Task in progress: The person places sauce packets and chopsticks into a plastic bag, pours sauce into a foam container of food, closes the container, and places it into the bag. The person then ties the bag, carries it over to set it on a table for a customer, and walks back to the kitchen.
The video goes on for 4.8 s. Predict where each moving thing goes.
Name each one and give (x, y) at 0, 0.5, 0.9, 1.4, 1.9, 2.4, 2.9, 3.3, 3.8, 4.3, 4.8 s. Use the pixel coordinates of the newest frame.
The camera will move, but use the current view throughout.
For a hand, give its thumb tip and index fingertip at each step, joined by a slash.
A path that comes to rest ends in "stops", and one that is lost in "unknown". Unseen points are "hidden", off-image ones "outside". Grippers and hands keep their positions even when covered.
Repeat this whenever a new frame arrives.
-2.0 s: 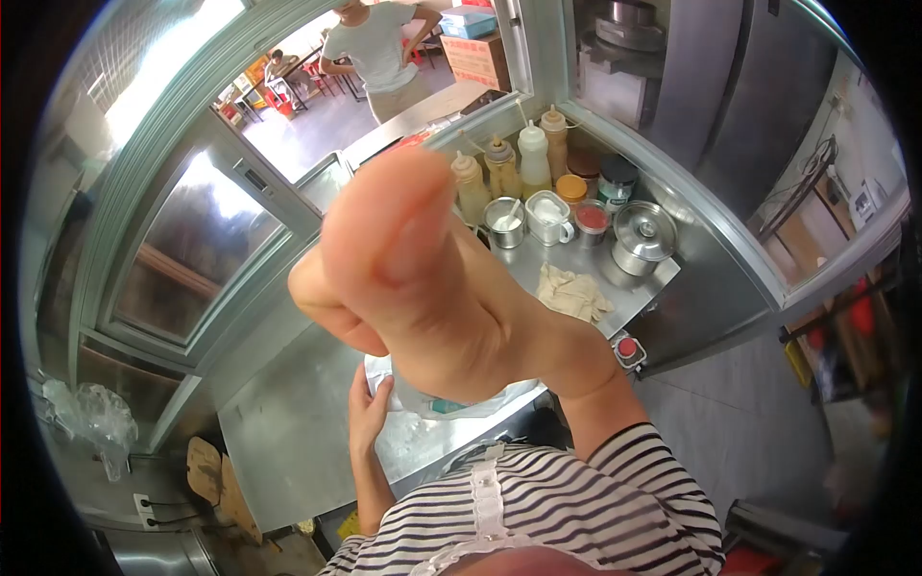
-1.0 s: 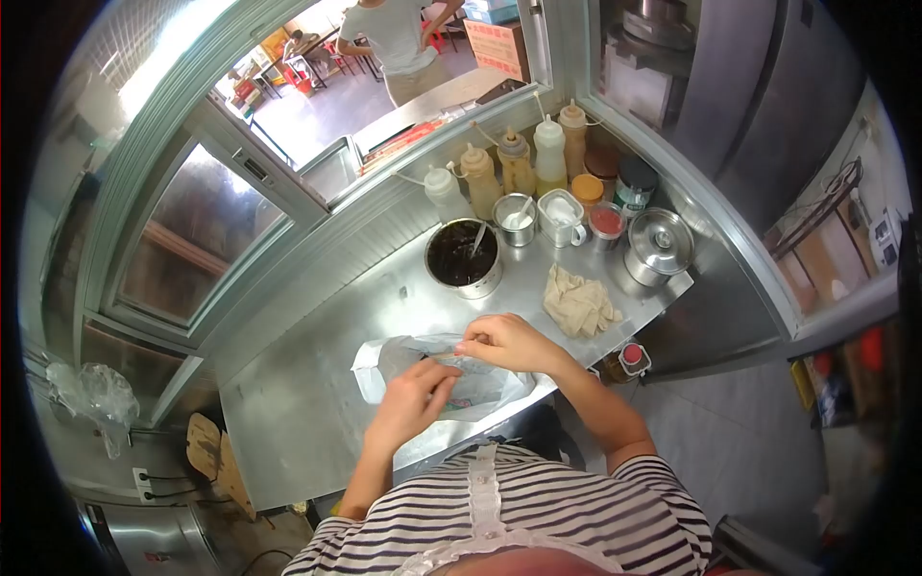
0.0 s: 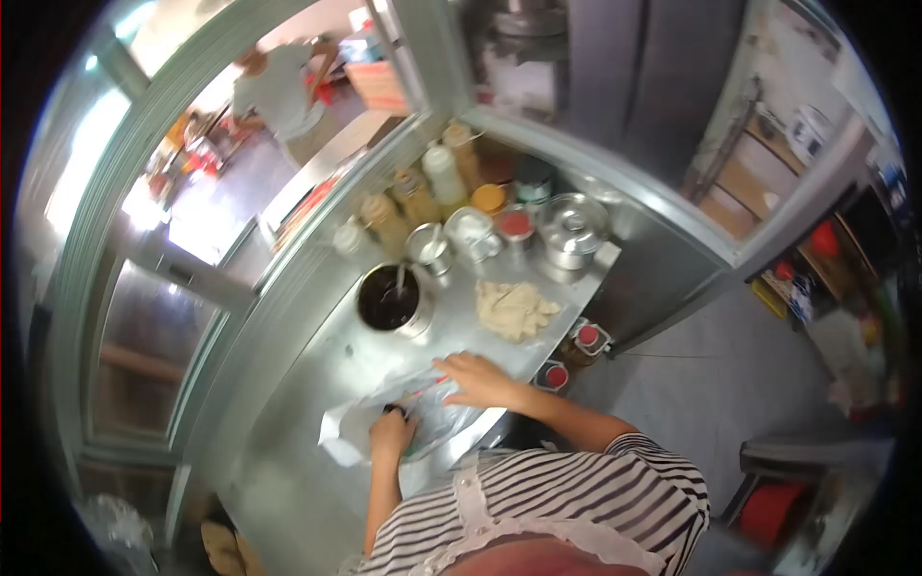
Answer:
white plastic bag with green logo: (406, 418) (407, 418) (411, 420) (411, 417) (412, 417) (413, 419) (412, 421) (409, 421) (415, 419) (396, 425) (404, 447)
left hand: (415, 423)/(399, 419) (417, 427)/(399, 420) (418, 427)/(398, 416) (412, 420)/(390, 411) (414, 421)/(392, 410) (411, 425)/(395, 418) (398, 422)/(394, 420) (408, 413)/(397, 402) (408, 420)/(411, 416) (391, 414)/(389, 406) (413, 417)/(420, 420)

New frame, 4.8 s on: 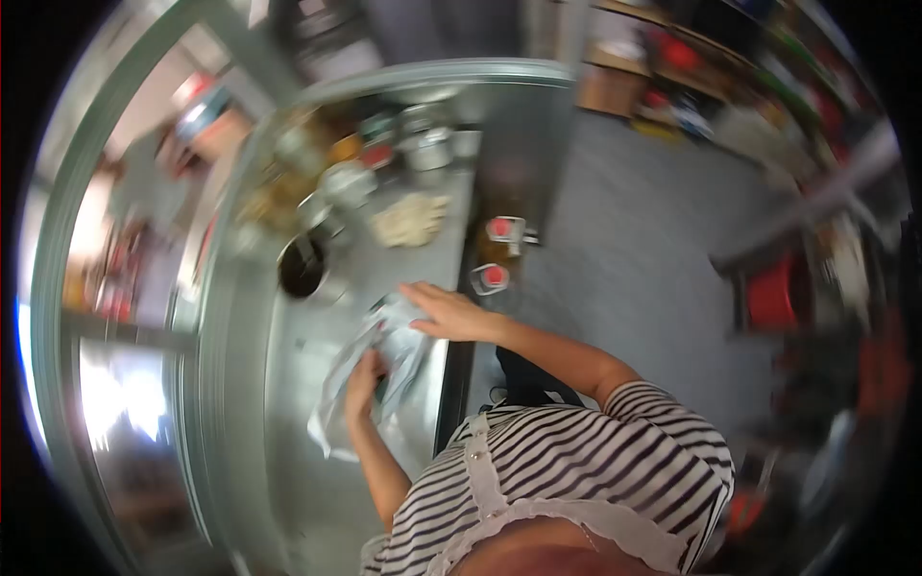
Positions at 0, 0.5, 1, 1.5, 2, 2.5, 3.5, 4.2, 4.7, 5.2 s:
white plastic bag with green logo: (372, 374) (369, 343) (387, 372) stops
left hand: (370, 351)/(382, 357) (315, 322)/(333, 312) (470, 284)/(462, 270) (541, 396)/(513, 382) (453, 469)/(431, 462) (412, 431)/(399, 422) (414, 283)/(407, 272) (732, 339)/(728, 327) (801, 299)/(798, 292) (840, 364)/(839, 362)
right hand: (417, 323)/(407, 284) (772, 402)/(776, 396) unknown

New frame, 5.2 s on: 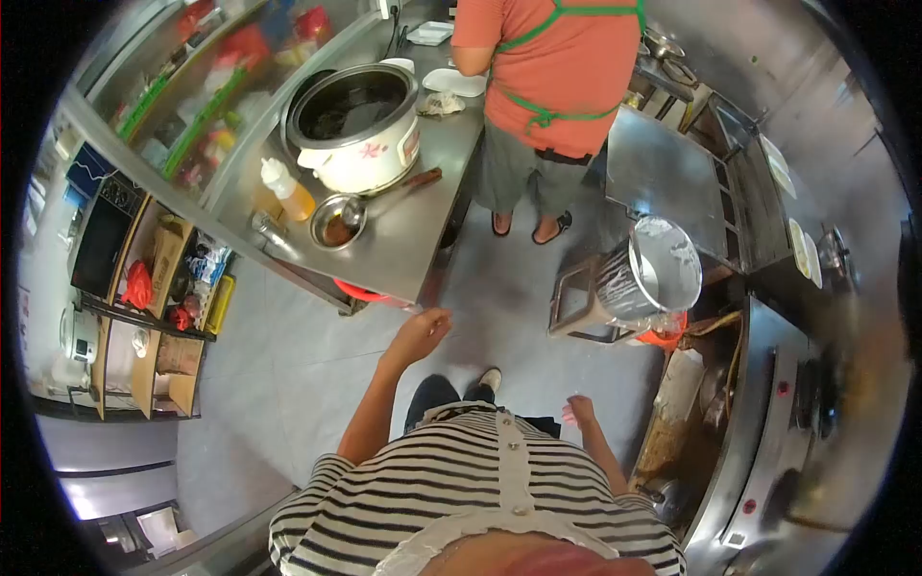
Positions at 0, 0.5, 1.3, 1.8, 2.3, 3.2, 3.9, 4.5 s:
white foam clamshell container of food: hidden hidden (469, 45) (471, 58) (464, 49) (463, 24) (305, 193) (287, 304)
left hand: (449, 326)/(448, 315) (425, 230)/(422, 228) (405, 187)/(400, 190) (430, 151)/(424, 159) (428, 144)/(421, 156) (422, 175)/(414, 189) (373, 316)/(366, 297) (299, 352)/(291, 316)
right hand: (568, 397)/(565, 400) (533, 245)/(531, 250) (504, 81)/(502, 86) (489, 74)/(487, 73) (467, 68)/(477, 57) (438, 79)/(441, 68) (355, 136)/(342, 162) (300, 238)/(298, 260)

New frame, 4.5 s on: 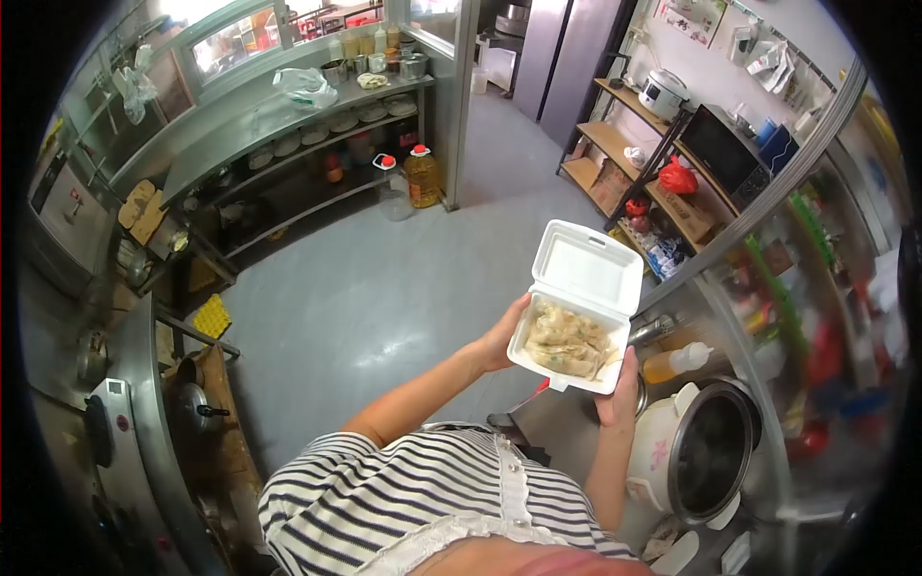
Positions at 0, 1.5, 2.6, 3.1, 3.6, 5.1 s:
white foam clamshell container of food: (576, 310) (564, 245) (531, 212) (543, 220) hidden (485, 205)
squeeze bottle of amber sauce: (674, 363) (674, 363) (688, 341) (623, 256) (641, 245) (658, 329)
left hand: (532, 294)/(564, 307) (525, 223)/(549, 247) (488, 199)/(510, 208) (508, 203)/(530, 218) unknown
right hand: (619, 352)/(605, 341) (629, 315)/(628, 319) (682, 326)/(699, 332) (611, 269)/(608, 233) (626, 246)/(617, 227) (495, 272)/(497, 248)

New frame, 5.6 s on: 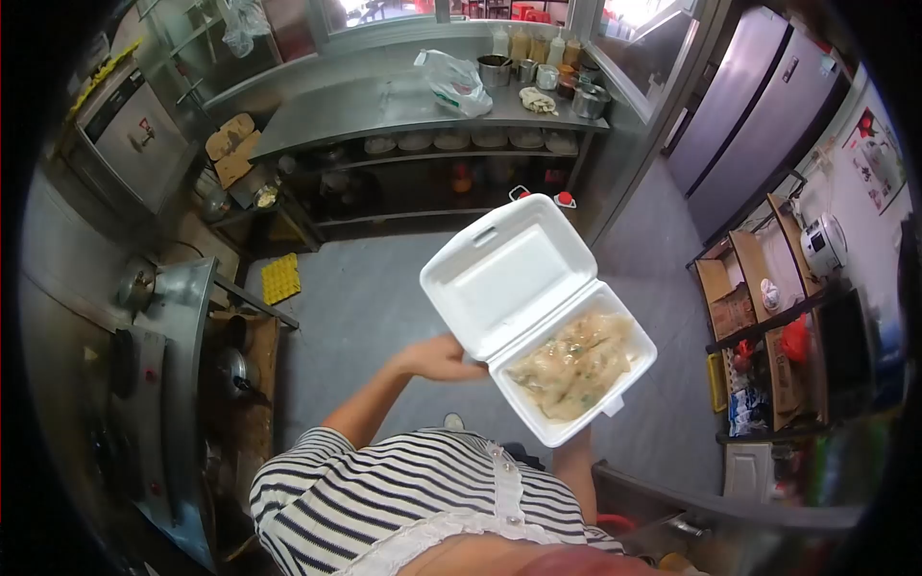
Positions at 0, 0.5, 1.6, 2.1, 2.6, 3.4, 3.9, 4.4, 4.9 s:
white plastic bag with green logo: (455, 82) (455, 82) (455, 82) (453, 82) (459, 104) (455, 96) (455, 108) (465, 120) (463, 114)
white foam clamshell container of food: (539, 320) (550, 140) (443, 47) (447, 44) (438, 54) (434, 35) (444, 33) stops
left hand: (481, 372)/(493, 348) (538, 223)/(514, 179) (424, 58)/(416, 48) (432, 60)/(432, 61) (432, 58)/(435, 55) (434, 59)/(434, 57) (430, 60)/(431, 59) (426, 71)/(426, 71) (436, 97)/(430, 105)
right hand: (593, 372)/(577, 341) (548, 217)/(530, 217) (474, 89)/(469, 100) (469, 82)/(465, 88) (466, 95)/(470, 103) (459, 83)/(461, 83) (458, 89)/(462, 97) (457, 85)/(452, 87) (459, 82)/(456, 82)

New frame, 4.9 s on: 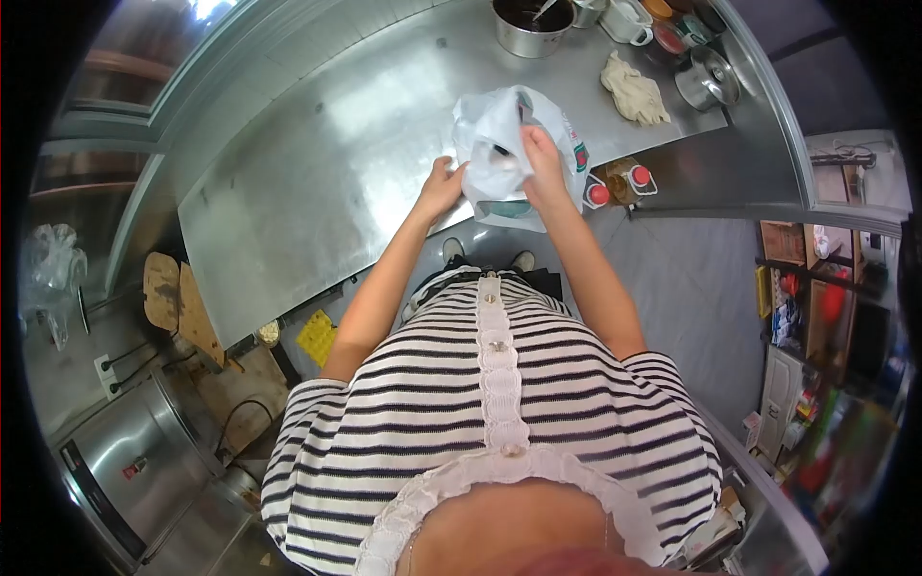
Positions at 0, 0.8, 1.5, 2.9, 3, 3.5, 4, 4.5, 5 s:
white plastic bag with green logo: (519, 156) (519, 160) (520, 138) (532, 135) (528, 132) (542, 127) (543, 120) (554, 115) (546, 115)
left hand: (470, 165)/(451, 162) (465, 188)/(472, 188) (465, 175)/(461, 168) (552, 170)/(552, 155) (550, 163)/(549, 152) (549, 136)/(553, 123) (551, 137)/(562, 116) (492, 40)/(493, 40) (489, 19)/(502, 23)
right hand: (521, 132)/(509, 128) (518, 184)/(503, 179) (524, 134)/(515, 126) (592, 151)/(588, 147) (589, 146)/(583, 144) (578, 174)/(564, 180) (574, 167)/(563, 170) (579, 127)/(595, 115) (612, 136)/(633, 139)

